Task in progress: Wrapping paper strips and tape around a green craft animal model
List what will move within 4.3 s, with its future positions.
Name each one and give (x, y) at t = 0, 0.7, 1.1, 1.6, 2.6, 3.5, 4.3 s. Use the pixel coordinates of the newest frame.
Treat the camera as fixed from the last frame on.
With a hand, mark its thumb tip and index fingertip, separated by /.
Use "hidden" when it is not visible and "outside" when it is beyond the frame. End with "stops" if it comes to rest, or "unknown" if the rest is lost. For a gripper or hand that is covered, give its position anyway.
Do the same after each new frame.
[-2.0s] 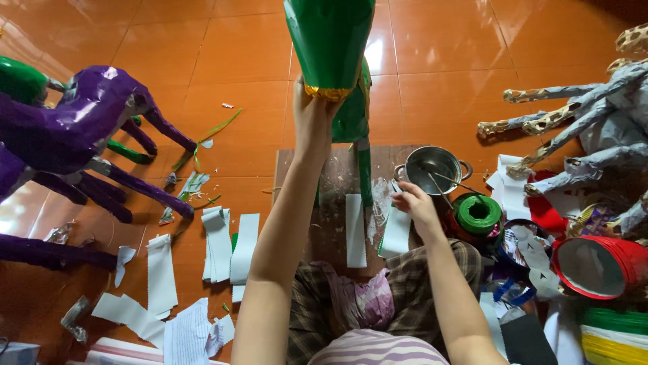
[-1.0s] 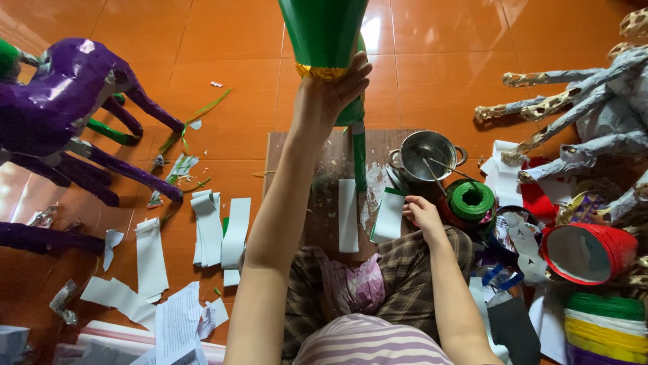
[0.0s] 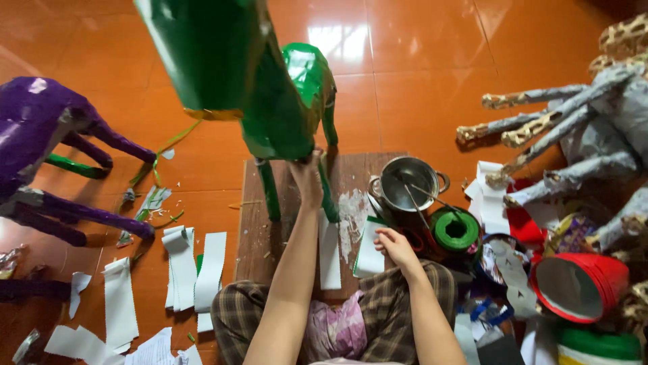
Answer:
green craft horse model: (294, 101) (338, 165) (343, 168) (340, 173) (318, 166) (300, 153) (295, 138)
left hand: (323, 144)/(296, 137) (287, 211)/(283, 184) (290, 221)/(283, 194) (293, 246)/(278, 222) (285, 241)/(275, 228) (193, 245)/(178, 235) outside
right hand: (380, 235)/(376, 230) (371, 220)/(383, 197) (375, 222)/(378, 215) (374, 231)/(381, 216) (362, 224)/(370, 212) (337, 222)/(337, 221) (336, 260)/(334, 257)

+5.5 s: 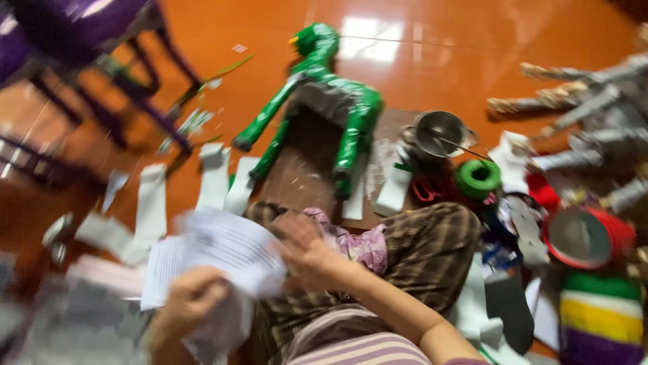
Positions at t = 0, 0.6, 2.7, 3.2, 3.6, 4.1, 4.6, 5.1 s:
printed white paper sheet: (231, 253) (292, 249) (422, 185) (396, 189) (357, 219) (340, 248) (352, 280) (342, 262)
left hand: (215, 293)/(220, 286) (257, 262)/(235, 228) unknown
right hand: (289, 273)/(269, 243) (297, 240)/(293, 237) (451, 173)/(457, 189) (415, 187)/(416, 195) (366, 220)/(369, 229) (394, 221)/(394, 214) (337, 231)/(341, 238) (408, 201)/(402, 210)

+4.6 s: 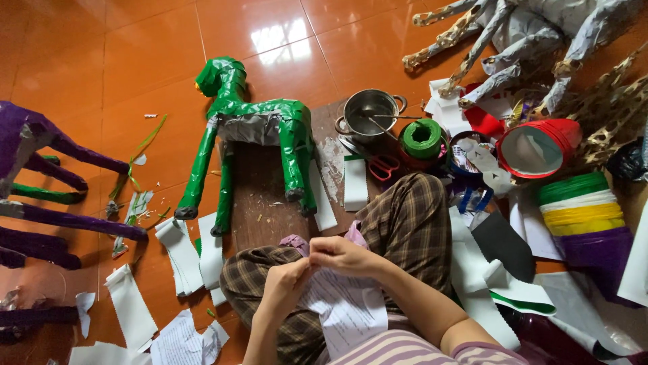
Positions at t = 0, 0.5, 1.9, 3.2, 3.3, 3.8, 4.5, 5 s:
printed white paper sheet: (344, 302) (328, 287) (316, 258) (354, 225) (328, 220) (322, 266) (336, 197) (305, 249)
left hand: (313, 273)/(315, 267) (277, 278)/(278, 267) (274, 281)/(276, 274) (190, 304)/(190, 296) (258, 295)/(258, 286) (317, 265)/(320, 259) (285, 262)/(288, 257) (301, 242)/(299, 233)
right hand: (309, 260)/(317, 265) (365, 198)/(365, 207) (356, 209)/(354, 217) (376, 195)/(376, 202) (338, 230)/(342, 225) (332, 235)/(321, 208) (351, 210)/(347, 201) (313, 271)/(305, 249)

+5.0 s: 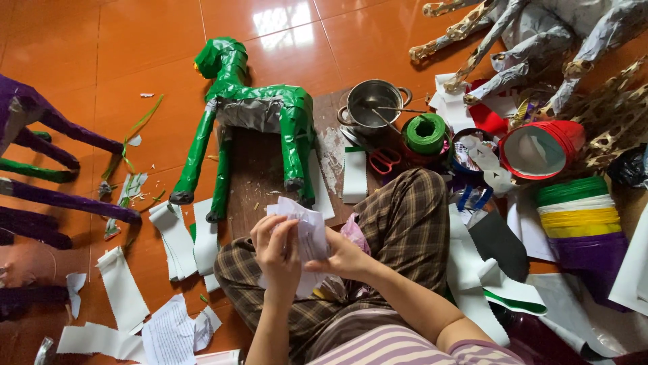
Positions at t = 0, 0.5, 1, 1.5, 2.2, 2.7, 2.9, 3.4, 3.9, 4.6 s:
printed white paper sheet: (302, 238) (308, 255) (312, 268) (308, 249) (326, 271) (334, 283) (331, 272) (287, 244) (319, 231) (299, 233)
left hand: (298, 231)/(296, 221) (313, 253)/(288, 215) (276, 249)/(297, 231) (318, 250)/(285, 212) (321, 257)/(321, 254) (323, 266)/(324, 266) (326, 273)/(326, 265) (276, 244)/(280, 238) (320, 245)/(319, 225) (307, 236)/(310, 225)
right hand: (309, 260)/(301, 238) (318, 248)/(305, 227) (343, 249)/(323, 253) (314, 243)/(315, 198) (325, 251)/(324, 246) (323, 251)/(328, 264) (322, 248)/(330, 257) (356, 200)/(351, 214) (330, 205)/(328, 212) (311, 237)/(308, 225)

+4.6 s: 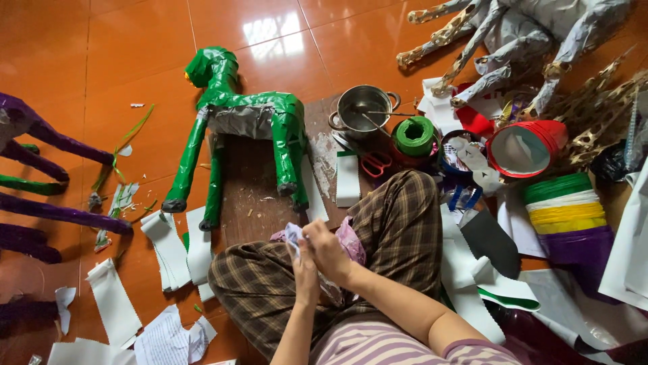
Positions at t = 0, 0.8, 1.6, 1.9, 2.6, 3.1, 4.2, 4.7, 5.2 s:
green craft horse model: (249, 114) (249, 114) (249, 114) (227, 126) (239, 178) (236, 183) (241, 198) (244, 201) (262, 199)
printed white paper sheet: (295, 239) (292, 242) (241, 262) (232, 265) (269, 220) hidden hidden hidden hidden
left hand: (302, 242)/(305, 231) (300, 240)/(294, 226) (247, 263)/(234, 258) (240, 265)/(232, 262) (266, 234)/(265, 224) (299, 208)/(296, 201) (301, 200)/(299, 199) (212, 238)/(184, 237) (264, 235)/(243, 227)
right hand: (306, 244)/(303, 231) (305, 249)/(297, 242) (305, 189)/(280, 174) (253, 197)/(240, 177) (340, 205)/(339, 183) (332, 217)/(332, 189) (341, 212)/(339, 188) (346, 214)/(339, 187) (378, 149)/(363, 138)

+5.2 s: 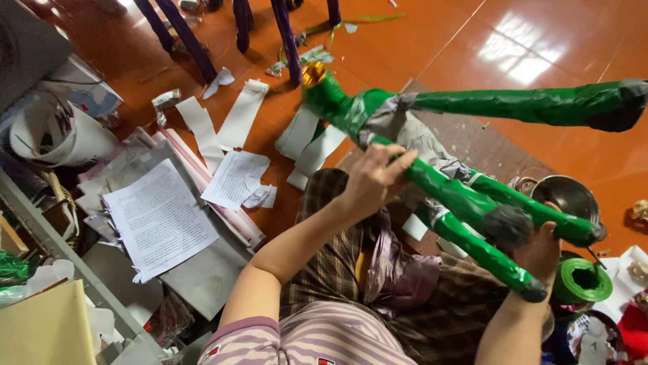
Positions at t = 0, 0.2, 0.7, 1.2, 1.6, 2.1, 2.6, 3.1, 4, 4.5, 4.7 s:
green craft horse model: (420, 147) (413, 155) (416, 159) stops
left hand: (416, 172)/(416, 151) (404, 197)/(409, 173) (309, 81)/(299, 70) (311, 86)/(314, 71) (315, 76)/(317, 74) (316, 77)/(315, 76) (316, 85)/(311, 72) (312, 83)/(315, 71) (316, 76)/(320, 67) (320, 73)/(318, 71) (325, 73)/(326, 73)
right hand: (553, 227)/(545, 205) (546, 227)/(540, 205) (542, 228)/(532, 207) (541, 232)/(536, 211) (544, 235)/(534, 216) (544, 237)/(536, 216) stops

